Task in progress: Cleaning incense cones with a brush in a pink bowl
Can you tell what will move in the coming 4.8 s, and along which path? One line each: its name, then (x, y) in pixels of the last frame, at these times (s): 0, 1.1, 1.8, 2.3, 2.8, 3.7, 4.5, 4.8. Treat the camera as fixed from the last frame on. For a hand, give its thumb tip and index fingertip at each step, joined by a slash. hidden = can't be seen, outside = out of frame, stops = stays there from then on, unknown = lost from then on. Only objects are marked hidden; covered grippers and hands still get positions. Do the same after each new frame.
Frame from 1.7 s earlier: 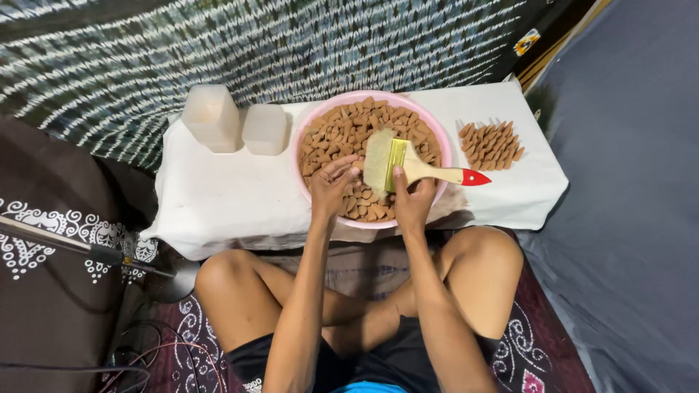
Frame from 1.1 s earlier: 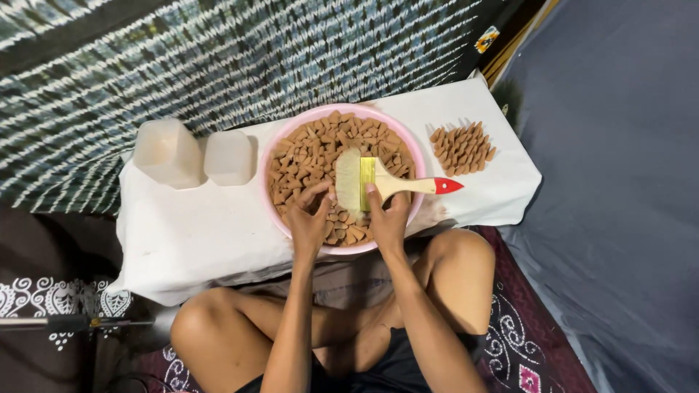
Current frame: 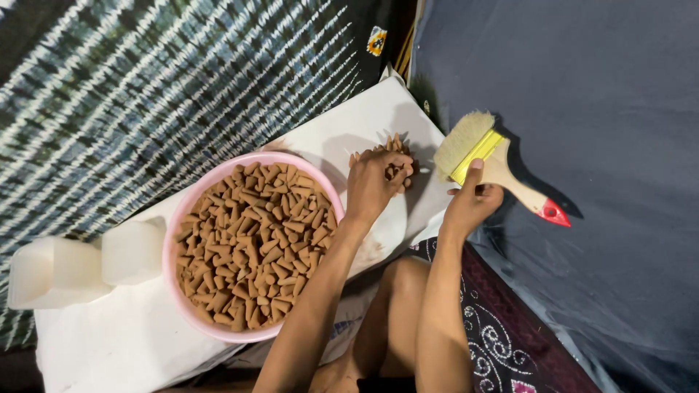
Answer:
wide paintbrush with red-tipped wooden handle: (495, 166) (477, 178) (356, 210) (317, 242) (320, 241) (299, 251) (288, 255) (284, 255)
left hand: (410, 174)/(412, 163) (414, 177)/(415, 171) (227, 265)/(225, 264) (187, 281)/(188, 276) (194, 297)/(189, 276) (224, 281)/(212, 274) (227, 280)/(216, 263) (227, 277)/(218, 265)
right hand: (477, 167)/(475, 170) (463, 178)/(457, 189) (340, 209)/(348, 208) (299, 250)/(309, 236) (305, 250)/(316, 242) (279, 262)/(297, 253) (268, 261)/(278, 252) (266, 261)/(276, 253)

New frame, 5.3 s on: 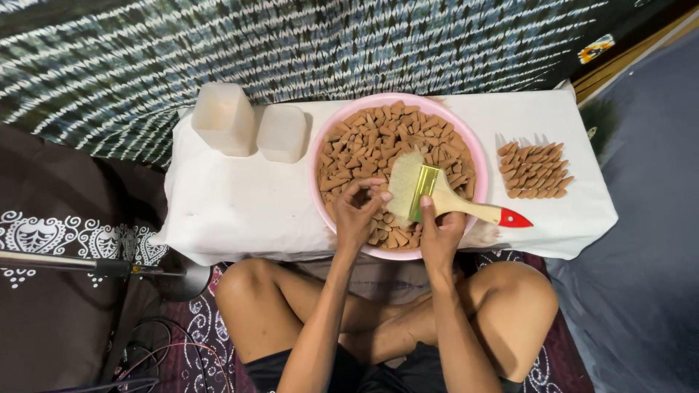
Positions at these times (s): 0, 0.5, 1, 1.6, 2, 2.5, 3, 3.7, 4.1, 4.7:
wide paintbrush with red-tipped wooden handle: (446, 200) (443, 191) (445, 194) (449, 180) (441, 182) (447, 183) (441, 183) (454, 184) (443, 186) (444, 185)
left hand: (397, 196)/(385, 182) (374, 186)/(371, 176) (382, 191)/(380, 176) (383, 189)/(378, 172) (380, 186)/(380, 172) (383, 190)/(380, 174) stops
right hand: (423, 198)/(429, 199) (424, 191)/(429, 192) (425, 189)/(429, 192) (431, 178)/(437, 175) (425, 181)/(429, 183) (429, 182)/(435, 178) (427, 183)/(432, 185) (437, 180)/(441, 175) (425, 186)/(434, 179) (427, 183)/(432, 180)

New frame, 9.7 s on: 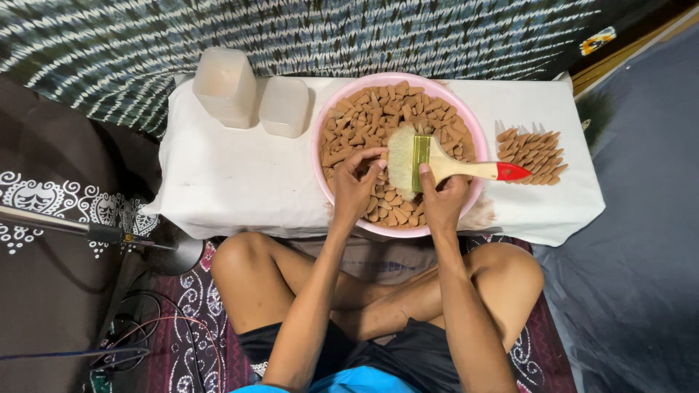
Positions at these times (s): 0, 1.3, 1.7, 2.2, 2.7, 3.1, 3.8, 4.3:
wide paintbrush with red-tipped wooden handle: (443, 166) (455, 167) (457, 171) (440, 163) (456, 168) (447, 171) (455, 172) (460, 172)
left hand: (385, 161)/(385, 148) (391, 166)/(385, 147) (385, 166)/(385, 153) (384, 169)/(383, 155) (393, 164)/(386, 147) (396, 158)/(395, 143) (394, 153)/(396, 142) (400, 161)/(396, 147)
right hand: (426, 168)/(430, 165) (434, 164)/(435, 166) (437, 165)/(440, 168) (419, 165)/(427, 160) (440, 162)/(441, 161) (429, 167)/(431, 167) (439, 165)/(438, 159) (442, 164)/(449, 153)

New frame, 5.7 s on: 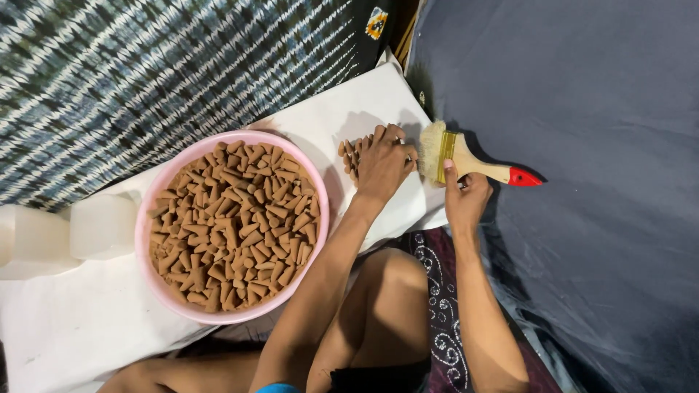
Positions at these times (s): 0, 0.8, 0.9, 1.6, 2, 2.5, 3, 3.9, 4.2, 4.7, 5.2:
wide paintbrush with red-tipped wooden handle: (469, 163) (465, 171) (440, 175) (276, 201) (279, 202) (283, 203) (286, 200) (244, 167) (232, 162) (221, 172) (229, 189)
brown incense cone: (411, 159) hidden hidden (395, 184) stops
brown incense cone: hidden hidden hidden hidden hidden hidden hidden (159, 231) (143, 228) (145, 213) (133, 223)
left hand: (411, 165)/(412, 164) (366, 169)/(371, 164) (340, 187)/(346, 178) (157, 257)/(160, 250) (189, 254)/(176, 250) (212, 261)/(211, 259) (248, 276)/(228, 267) (162, 245)/(162, 222) (144, 241)/(142, 218) (152, 229)/(144, 206) (137, 235)/(126, 213)
right hand: (452, 165)/(456, 177) (444, 167)/(441, 184) (420, 170)/(418, 189) (259, 203)/(266, 203) (262, 203)/(267, 202) (265, 203)/(269, 204) (272, 207)/(277, 210) (231, 183)/(249, 190) (222, 183)/(240, 189) (198, 186)/(217, 190) (200, 199)/(221, 192)

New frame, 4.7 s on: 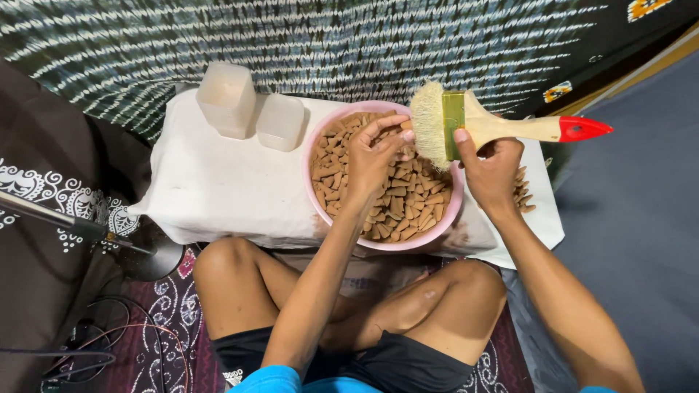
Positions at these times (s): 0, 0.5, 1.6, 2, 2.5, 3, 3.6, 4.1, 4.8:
wide paintbrush with red-tipped wooden handle: (487, 127) (489, 139) (498, 131) (484, 137) (489, 143) (450, 165) (426, 169) (422, 173) (424, 178)
brown incense cone: (407, 124) (410, 126) (409, 128) (404, 128) (406, 137) (388, 152) (372, 160) stops
left hand: (410, 137)/(404, 120) (408, 135)/(408, 117) (412, 139)/(406, 121) (402, 139)/(401, 118) (409, 146)/(405, 129) (387, 156)/(385, 142) (371, 165)/(372, 154) (366, 161)/(367, 149) (372, 167)/(370, 151)
right hand: (462, 127)/(465, 137) (464, 136)/(473, 139) (468, 126)/(477, 132) (453, 133)/(462, 135) (461, 137)/(465, 145) (434, 164)/(434, 170) (414, 163)/(416, 180) (409, 170)/(408, 180) (406, 178)/(409, 176)

